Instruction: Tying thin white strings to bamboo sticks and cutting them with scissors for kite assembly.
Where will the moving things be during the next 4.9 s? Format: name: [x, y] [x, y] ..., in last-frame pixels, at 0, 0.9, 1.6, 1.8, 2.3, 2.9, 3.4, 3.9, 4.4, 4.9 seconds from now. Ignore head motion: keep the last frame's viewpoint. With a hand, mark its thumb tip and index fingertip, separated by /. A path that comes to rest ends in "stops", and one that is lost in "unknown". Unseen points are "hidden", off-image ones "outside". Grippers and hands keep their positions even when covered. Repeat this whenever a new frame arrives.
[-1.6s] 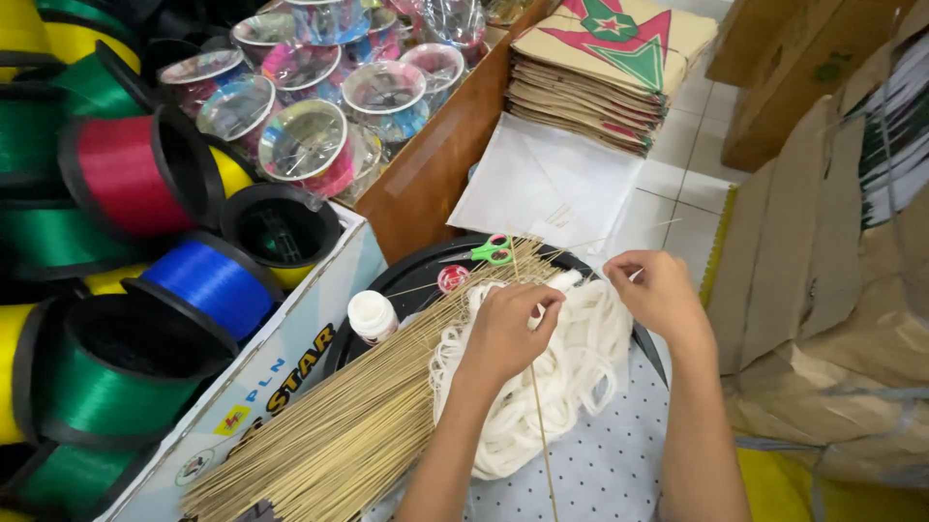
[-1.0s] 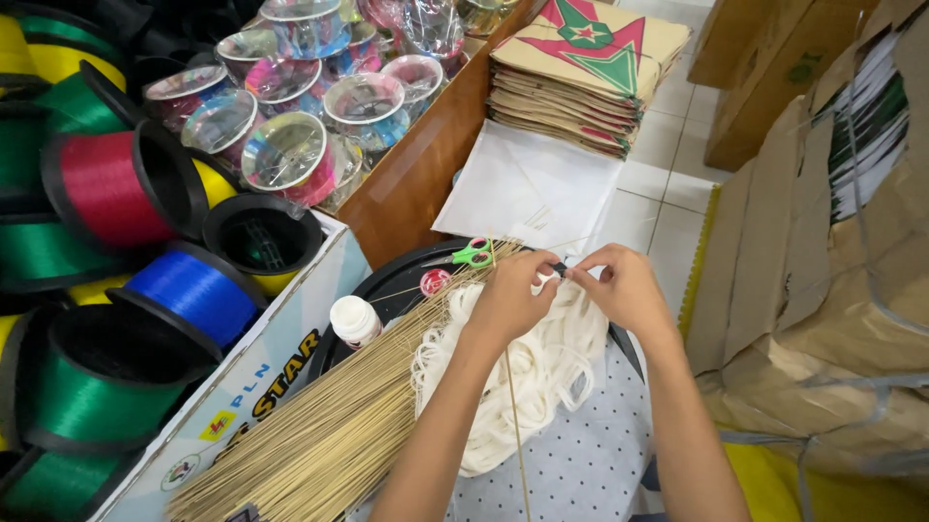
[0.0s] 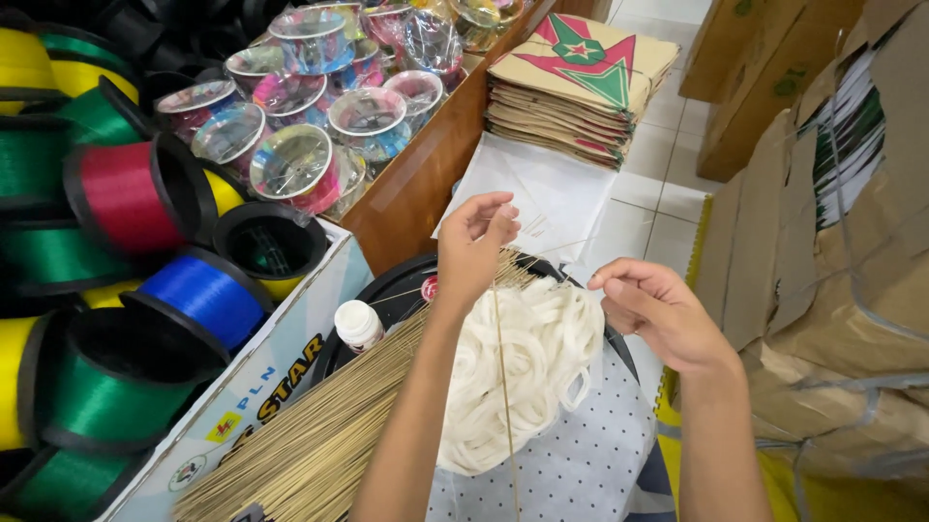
thin white string: [556, 257] [609, 291] [569, 235] [578, 222] [552, 199] [522, 241] [514, 244] [519, 264] [581, 274] [498, 261]
left hand: [508, 212]/[512, 199] [485, 219]/[460, 240] [577, 216]/[544, 255] [549, 218]/[526, 256] [391, 178]/[405, 204] [512, 251]/[518, 258] [473, 244]/[476, 253] [515, 268]/[516, 271] [571, 335]/[589, 334] [472, 237]/[488, 253]
right hand: [612, 286]/[591, 291] [704, 341]/[686, 351] [574, 249]/[555, 200] [614, 229]/[604, 233] [711, 209]/[703, 214] [538, 254]/[537, 209] [549, 259]/[548, 250] [520, 281]/[511, 244] [605, 210]/[584, 210] [529, 264]/[506, 272]

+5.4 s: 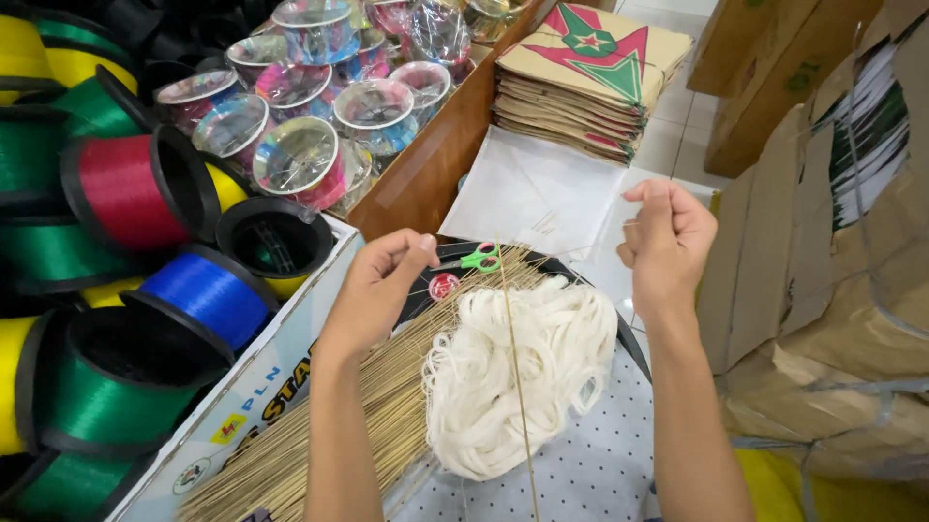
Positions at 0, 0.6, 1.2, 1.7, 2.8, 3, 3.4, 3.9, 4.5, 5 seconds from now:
thin bamboo stick: [520, 391] [520, 379] [484, 379] [485, 381] [461, 389] [458, 390] [449, 393] stops
thin white string: [530, 225] [499, 262] [570, 246] [483, 274] [539, 269] [506, 279] [540, 269] [554, 259] [517, 287] [511, 285]
left hand: [428, 240]/[440, 262] [486, 261]/[489, 280] [455, 274]/[461, 288] [481, 277]/[496, 281] [521, 292]/[532, 295] [514, 290]/[521, 297] [516, 295]/[524, 305] [511, 298]/[525, 301] [514, 309]/[522, 322] [502, 298]/[506, 321]
right hand: [652, 192]/[628, 201] [512, 257]/[506, 285] [665, 186]/[686, 237] [474, 271]/[515, 295] [554, 242]/[596, 277] [508, 275]/[532, 293] [554, 238]/[577, 273] [593, 219]/[627, 252] [518, 274]/[546, 301] [515, 273]/[558, 298]

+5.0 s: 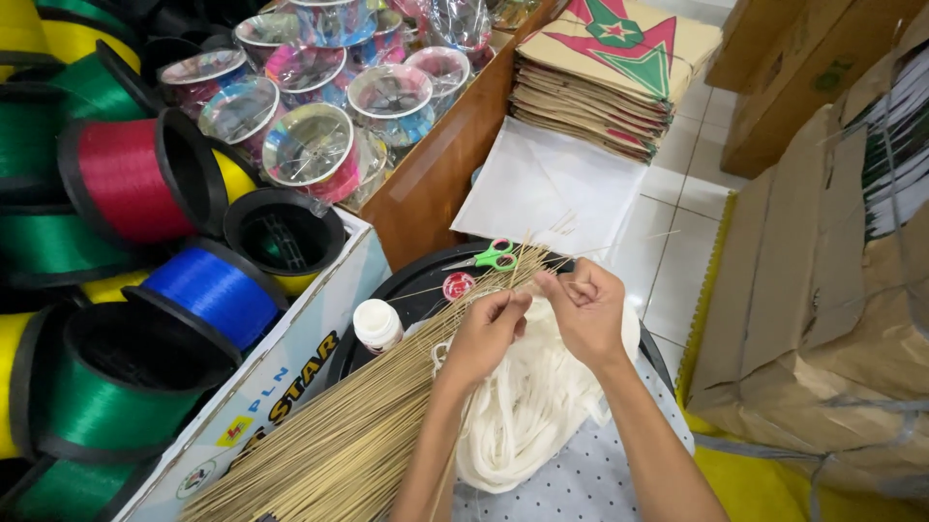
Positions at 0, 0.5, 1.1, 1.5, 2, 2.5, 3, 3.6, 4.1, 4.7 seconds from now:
thin bamboo stick: [467, 403] [487, 402] [486, 406] [483, 403] [517, 396] stops
thin white string: [534, 287] [523, 294] [539, 294] [532, 286] [586, 273] [604, 254] [593, 274] [623, 249] [662, 233] [646, 239]
left hand: [524, 299]/[527, 325] [525, 309]/[524, 332] [540, 308]/[516, 327] [513, 280]/[503, 288] [596, 347]/[560, 282] [630, 412]/[632, 359] [603, 295]/[555, 236] [587, 264]/[597, 255] [551, 268]/[548, 245] [474, 347]/[480, 308]
right hand: [539, 274]/[585, 302] [524, 281]/[551, 309] [544, 272]/[572, 301] [601, 269]/[573, 282] [700, 256]/[637, 257] [697, 222]/[673, 237] [666, 231]/[625, 253] [704, 175]/[690, 211] [884, 156]/[846, 218] [798, 184]/[746, 194]

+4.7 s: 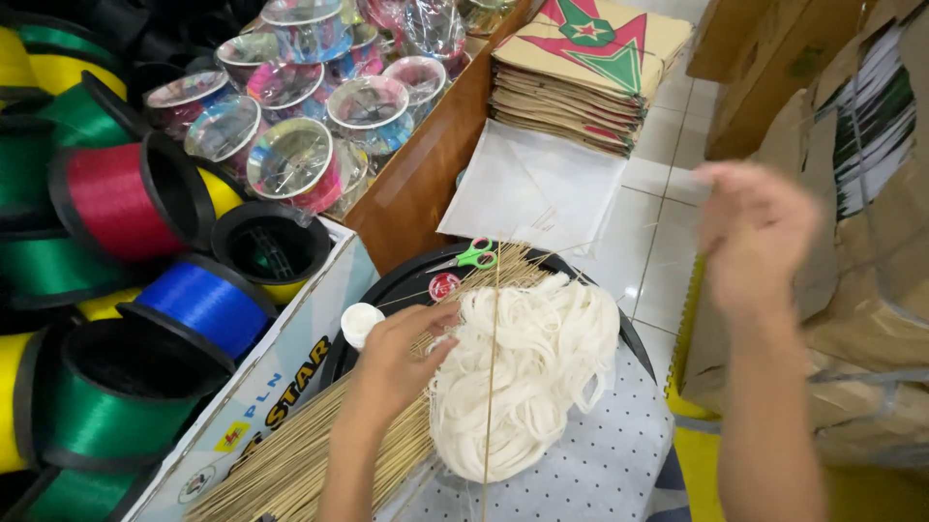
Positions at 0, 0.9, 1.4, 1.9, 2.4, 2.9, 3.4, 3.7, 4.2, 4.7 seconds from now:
thin bamboo stick: [491, 389] [491, 389] [491, 389] [500, 389] [548, 337] [518, 278] [424, 149] [144, 171] [483, 155] [359, 184]
thin white string: [610, 232] [610, 232] [623, 228] [591, 243] [583, 248] [437, 184] [482, 161] [530, 209] [558, 228] [547, 234]
left hand: [454, 345]/[458, 307] [547, 310]/[535, 307] [487, 345]/[504, 330] [505, 476]/[513, 470] [551, 363]/[554, 358] [503, 270]/[516, 280] [383, 175]/[380, 191] [189, 147]/[145, 142] [341, 214]/[316, 223] [261, 187]/[236, 172]
right hand: [742, 171]/[697, 184] [707, 174]/[672, 177] [738, 174]/[703, 173] [669, 226]/[646, 222] [629, 249]/[610, 246] [528, 271]/[513, 267] [542, 235]/[521, 231] [567, 248]/[549, 251] [536, 275]/[521, 284] [550, 249]/[531, 258]

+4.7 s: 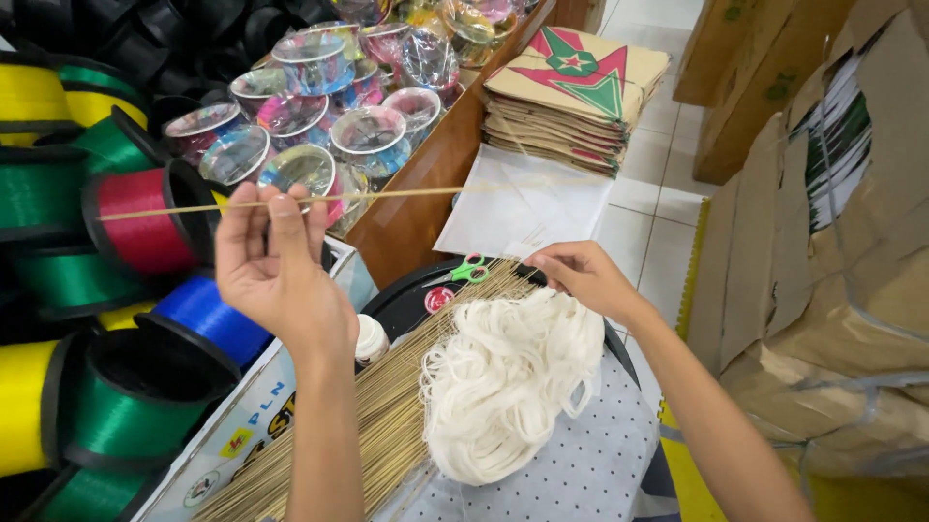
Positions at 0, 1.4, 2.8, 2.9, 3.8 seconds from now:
thin bamboo stick: [363, 196] [489, 395] [480, 385] [480, 385] [472, 385]
thin white string: [534, 246] [496, 280] [479, 272] stops
left hand: [278, 201]/[257, 189] [474, 295]/[487, 286] [477, 291]/[470, 269] stops
right hand: [536, 260]/[520, 269] [486, 277]/[476, 275] [483, 278]/[475, 269] [483, 279]/[478, 271] [485, 278]/[481, 275]

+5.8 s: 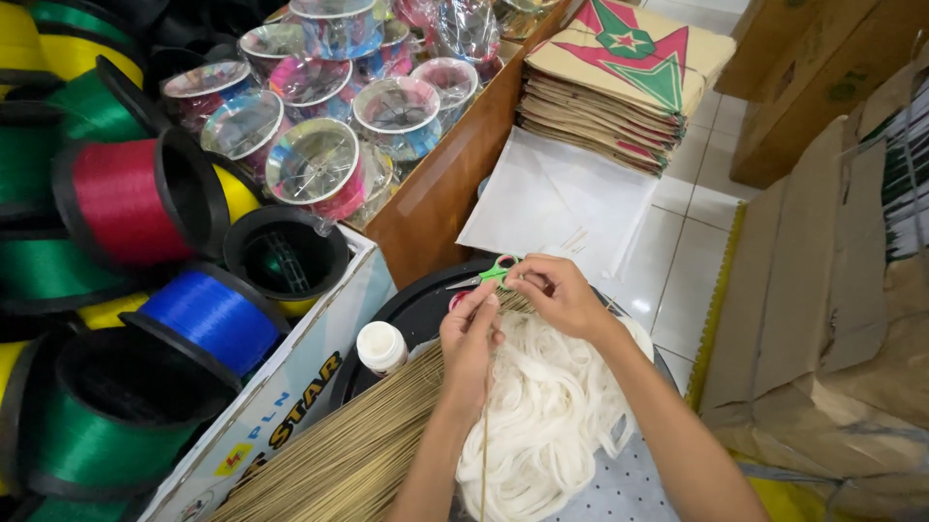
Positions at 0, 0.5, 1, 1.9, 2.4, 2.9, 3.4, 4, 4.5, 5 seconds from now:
left hand: [496, 300]/[494, 281] [511, 305]/[509, 283] [484, 297]/[481, 279] [501, 303]/[500, 281] [504, 305]/[500, 282] [497, 302]/[495, 281] [490, 300]/[489, 280] [486, 300]/[483, 278] [476, 298]/[471, 277] [470, 300]/[467, 276]
right hand: [507, 283]/[506, 287] [508, 278]/[508, 282] [528, 304]/[526, 311] [505, 280]/[530, 282] [507, 279]/[542, 292] [505, 282]/[539, 304] [510, 290]/[525, 288] [524, 281]/[510, 264] [505, 294]/[502, 285] [528, 278]/[525, 270]

